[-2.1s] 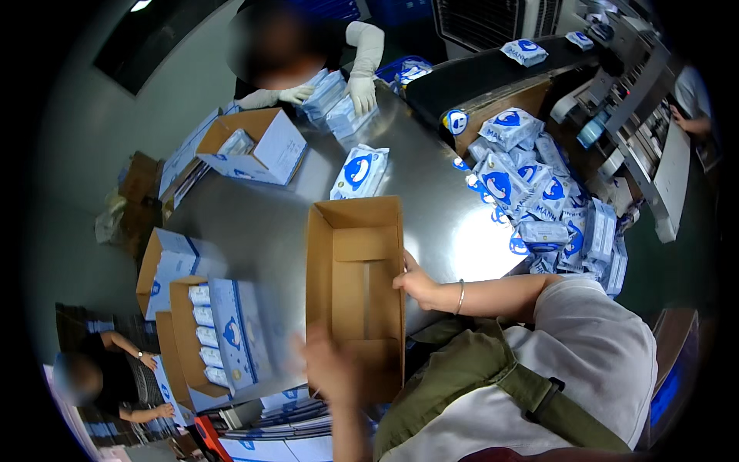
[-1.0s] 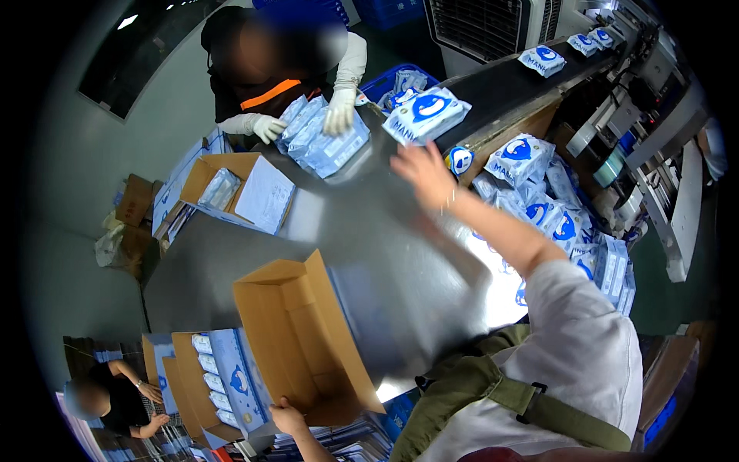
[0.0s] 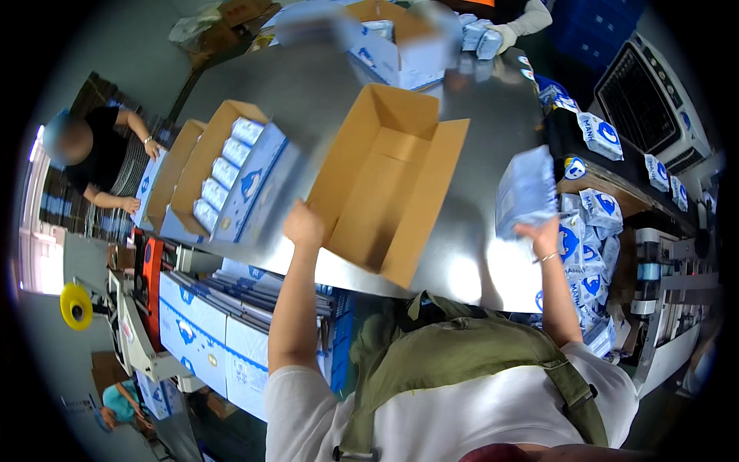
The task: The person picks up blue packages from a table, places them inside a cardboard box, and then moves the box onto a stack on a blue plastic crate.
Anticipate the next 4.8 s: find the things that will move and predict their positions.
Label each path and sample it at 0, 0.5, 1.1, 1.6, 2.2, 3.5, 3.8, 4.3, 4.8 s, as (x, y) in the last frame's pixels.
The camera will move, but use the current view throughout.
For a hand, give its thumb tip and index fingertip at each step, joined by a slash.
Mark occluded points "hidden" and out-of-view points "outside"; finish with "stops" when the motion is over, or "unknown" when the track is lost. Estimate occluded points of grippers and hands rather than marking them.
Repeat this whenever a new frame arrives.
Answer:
blue printed cardboard box: (387, 185) (390, 198) (331, 186) stops
blue wipes pack: (525, 193) (344, 250) (294, 244) stops
bunch of blue wipes packs: hidden hidden (588, 125) (516, 120) (426, 257) (446, 243) (445, 240) (444, 239) (432, 246)
bunch of blue wipes packs: hidden hidden hidden hidden hidden (612, 149) (580, 131) (512, 149) (505, 218)
left hand: (312, 205)/(303, 210) (311, 211)/(306, 212) (353, 201)/(350, 185) (412, 295)/(407, 280) (399, 256)/(371, 250) (437, 251)/(396, 223) (442, 252)/(397, 227) (442, 250)/(403, 221) (425, 254)/(393, 238)
right hand: (516, 228)/(531, 199) (365, 260)/(357, 238) (498, 255)/(506, 228) (533, 128)/(521, 100) (449, 291)/(455, 259) (614, 170)/(620, 142) (588, 129)/(586, 114) (526, 143)/(515, 126) (503, 233)/(517, 191)

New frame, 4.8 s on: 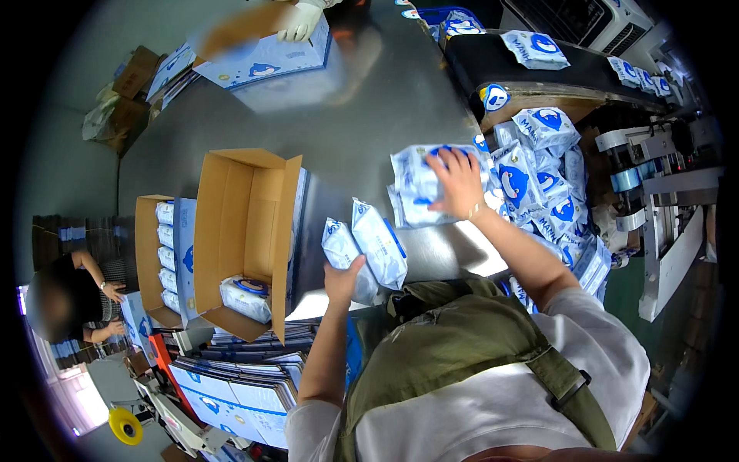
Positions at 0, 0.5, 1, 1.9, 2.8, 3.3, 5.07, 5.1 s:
blue printed cardboard box: (246, 240) (246, 240) (246, 240) (263, 277) (125, 321) (125, 321) hidden hidden
blue printed cardboard box: (229, 404) (229, 404) (229, 404) (229, 404) (226, 403) (259, 239) (365, 157) (369, 162)
bunch of blue wipes packs: (365, 248) (387, 242) (231, 250) (244, 287) (244, 287) hidden hidden hidden
bunch of blue wipes packs: (436, 182) (433, 185) (306, 107) (325, 239) (325, 239) hidden hidden hidden
left hand: (361, 258)/(329, 252) (377, 251)/(374, 251) (227, 321)/(204, 293) (240, 341)/(227, 334) (257, 444)/(259, 454) (250, 359)/(227, 360) (352, 258)/(334, 224) (353, 260)/(333, 221)
right hand: (435, 206)/(429, 158) (437, 177)/(434, 163) (364, 92)/(353, 60) (387, 237)/(372, 226) (229, 369)/(236, 357) (324, 253)/(339, 243) (444, 202)/(432, 184) (439, 199)/(422, 188)

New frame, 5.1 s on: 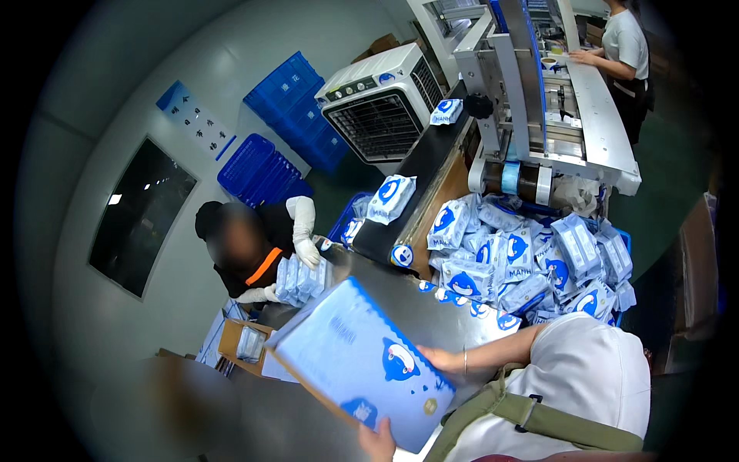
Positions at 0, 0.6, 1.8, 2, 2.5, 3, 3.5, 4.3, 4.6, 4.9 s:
blue printed cardboard box: (364, 364) (378, 388) (366, 410) (369, 409) (365, 393) (365, 386) (348, 436) (337, 437) stops
blue wipes pack: (447, 112) (447, 112) (349, 264) (355, 285) (430, 331) (373, 445) outside stops
bunch of blue wipes packs: hidden hidden hidden hidden hidden hidden (344, 279) (417, 370) (419, 371) (427, 385)
left hand: (394, 421)/(368, 409) (362, 450)/(357, 453) outside outside (343, 454)/(344, 459) (339, 445)/(342, 449) outside (420, 439)/(405, 435) (438, 428)/(418, 422) (433, 401)/(396, 388)
right hand: (415, 349)/(408, 350) (415, 390)/(405, 368) (361, 268)/(342, 266) (377, 289)/(357, 278) (458, 336)/(445, 306) (388, 438)/(393, 431) (383, 336)/(356, 328) (431, 377)/(408, 380) (426, 378)/(389, 365) (419, 390)/(394, 384)

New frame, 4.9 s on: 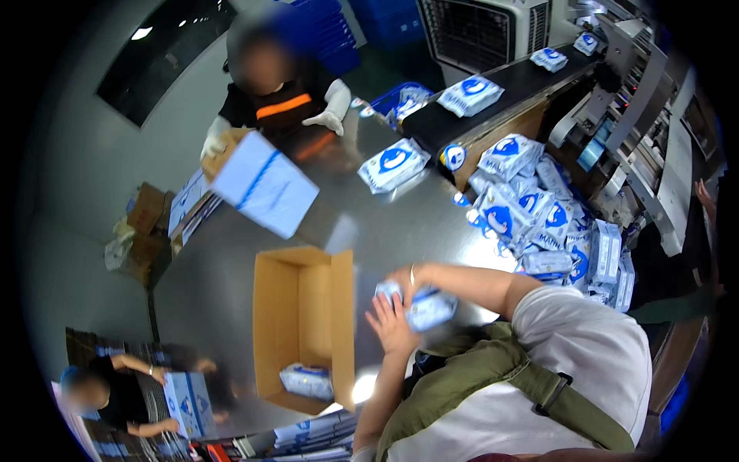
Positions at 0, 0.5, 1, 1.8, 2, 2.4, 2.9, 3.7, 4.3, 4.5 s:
blue printed cardboard box: (303, 327) (303, 327) (303, 327) (303, 327) (303, 327) (303, 327) (291, 325) (274, 377) (179, 449) (179, 449)
bunch of blue wipes packs: (416, 304) (416, 318) (419, 324) (422, 309) (425, 316) (342, 285) (307, 322) (307, 322) (307, 322) hidden
bunch of blue wipes packs: (470, 95) (414, 112) (391, 172) (427, 240) (437, 257) (342, 207) (297, 282) (297, 282) (297, 282) hidden
left hand: (419, 325)/(392, 295) (416, 336)/(395, 306) (408, 338)/(396, 306) (409, 319)/(405, 321) (404, 324)/(401, 321) (324, 370)/(295, 354) (335, 343)/(303, 345) (312, 443)/(287, 445) outside outside
right hand: (409, 306)/(385, 288) (432, 132)/(404, 118) (393, 186)/(377, 176) (425, 233)/(424, 217) (441, 241)/(437, 234) (401, 173)/(380, 158) (291, 248)/(299, 238) (368, 317)/(363, 315) (307, 460)/(310, 446) (247, 375)/(249, 378)

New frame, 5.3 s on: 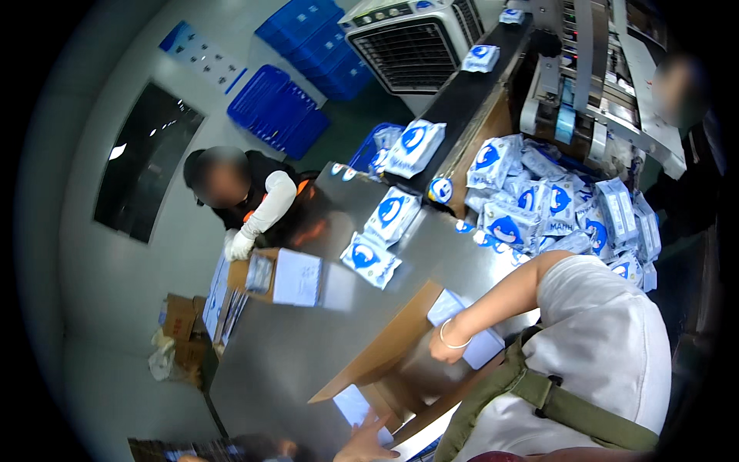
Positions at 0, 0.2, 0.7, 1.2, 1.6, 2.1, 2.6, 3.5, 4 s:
blue printed cardboard box: (404, 364) (401, 374) (407, 361) (402, 348) (400, 351) (381, 354) (375, 359) (385, 367) (383, 347)
blue wipes pack: hidden hidden hidden hidden (462, 91) (462, 91) (462, 91) (410, 232) (464, 265)
left hand: (391, 448)/(381, 416) (367, 408)/(341, 390) (425, 399)/(420, 391) (425, 358)/(418, 346) (392, 421)/(375, 422) (365, 422)/(358, 426) (362, 423)/(353, 426) (368, 428)/(362, 433) (366, 415)/(361, 418)
right hand: (453, 360)/(448, 353) (375, 339)/(373, 329) (467, 353)/(435, 333) (425, 336)/(433, 310) (435, 343)/(425, 323) (414, 328)/(414, 310) (408, 434)/(416, 436) (412, 243)/(392, 236) (467, 272)/(452, 254)

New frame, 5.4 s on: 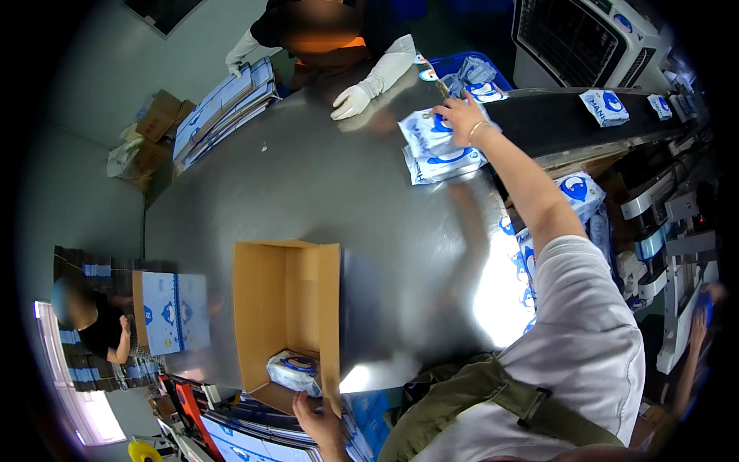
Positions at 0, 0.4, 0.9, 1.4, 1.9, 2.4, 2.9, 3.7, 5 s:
blue printed cardboard box: (286, 323) (289, 322) (289, 323) (289, 323) (289, 323) (289, 323) (289, 323) (289, 323) (290, 356)
bunch of blue wipes packs: (445, 144) (451, 254) (438, 287) (405, 341) (404, 340) (406, 345) (418, 330) (408, 331) (285, 335)
bunch of blue wipes packs: hidden hidden (650, 169) (650, 169) (566, 110) (459, 143) (458, 263) (437, 277) (331, 329)
left hand: (325, 402)/(305, 394) (360, 391)/(345, 376) (412, 379)/(400, 356) (412, 366)/(388, 334) (399, 370)/(385, 339) (395, 370)/(386, 340) (398, 346)/(411, 321) (399, 376)/(380, 356) outside
right hand: (455, 133)/(436, 116) (462, 262)/(440, 240) (442, 291)/(431, 242) (404, 344)/(382, 306) (564, 129)/(552, 91) (437, 148)/(419, 127) (463, 271)/(445, 228) (503, 236)/(478, 208) (373, 338)/(362, 320)

